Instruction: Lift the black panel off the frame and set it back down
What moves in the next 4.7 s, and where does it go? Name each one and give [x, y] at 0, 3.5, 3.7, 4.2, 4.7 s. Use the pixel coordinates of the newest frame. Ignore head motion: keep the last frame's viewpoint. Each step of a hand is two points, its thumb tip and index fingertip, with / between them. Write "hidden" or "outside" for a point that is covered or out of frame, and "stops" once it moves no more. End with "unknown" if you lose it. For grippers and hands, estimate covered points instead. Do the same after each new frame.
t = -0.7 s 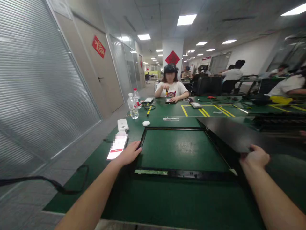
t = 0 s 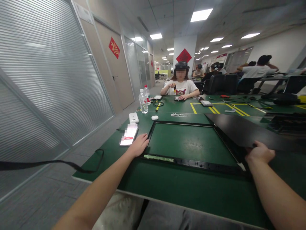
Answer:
black flat panel: [244, 131] [199, 133] [188, 136] [178, 132] [180, 136]
left hand: [148, 140]/[150, 136] [148, 128]/[153, 127] [148, 132]/[150, 128] [143, 130]/[145, 126] [148, 133]/[151, 127]
right hand: [251, 143]/[263, 144] [236, 141]/[233, 138] [233, 141]/[227, 140] [227, 140]/[221, 137] [230, 139]/[230, 137]

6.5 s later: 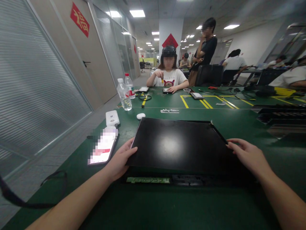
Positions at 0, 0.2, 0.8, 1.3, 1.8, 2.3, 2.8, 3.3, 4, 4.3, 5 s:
left hand: [142, 149]/[142, 136] [142, 149]/[141, 136] [142, 149]/[141, 136] [141, 147]/[140, 135] [138, 144]/[140, 136] [137, 149]/[140, 142] [139, 151]/[142, 145] [139, 151]/[141, 146] [139, 151]/[141, 145] [139, 151]/[140, 145] [137, 150]/[140, 144]

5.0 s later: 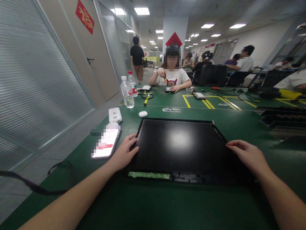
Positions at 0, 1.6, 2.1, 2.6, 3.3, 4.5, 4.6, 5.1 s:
black flat panel: [180, 145] [185, 137] [185, 137] [181, 144] [181, 143] [176, 144] stops
left hand: [138, 147]/[141, 141] [131, 140]/[135, 140] [137, 141]/[140, 137] [135, 143]/[138, 139] [136, 141]/[135, 133] [135, 138]/[140, 133] [137, 139]/[140, 134] [141, 144]/[140, 133]

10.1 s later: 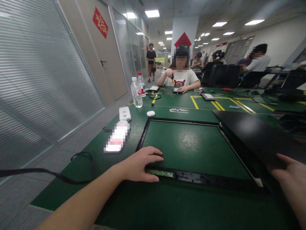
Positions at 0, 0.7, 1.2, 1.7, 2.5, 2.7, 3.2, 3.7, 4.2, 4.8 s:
black flat panel: hidden hidden hidden [189, 140] [179, 139] [180, 140] [182, 141] [184, 142] [184, 142] [186, 142]
left hand: [158, 183]/[165, 162] [158, 163]/[164, 151] [135, 128]/[147, 128] [132, 132]/[139, 124] [139, 133]/[143, 125] [142, 135]/[145, 126] [142, 138]/[146, 129] [145, 139]/[147, 130] stops

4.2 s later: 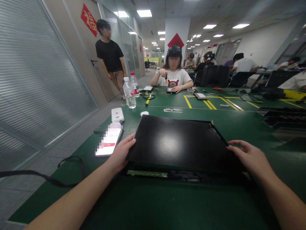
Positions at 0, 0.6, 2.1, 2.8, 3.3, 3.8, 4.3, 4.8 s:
left hand: [140, 141]/[141, 132] [140, 140]/[140, 131] [137, 141]/[139, 132] [140, 140]/[139, 131] [142, 141]/[140, 134] [141, 147]/[139, 139] [141, 148]/[140, 141] [142, 148]/[141, 141]

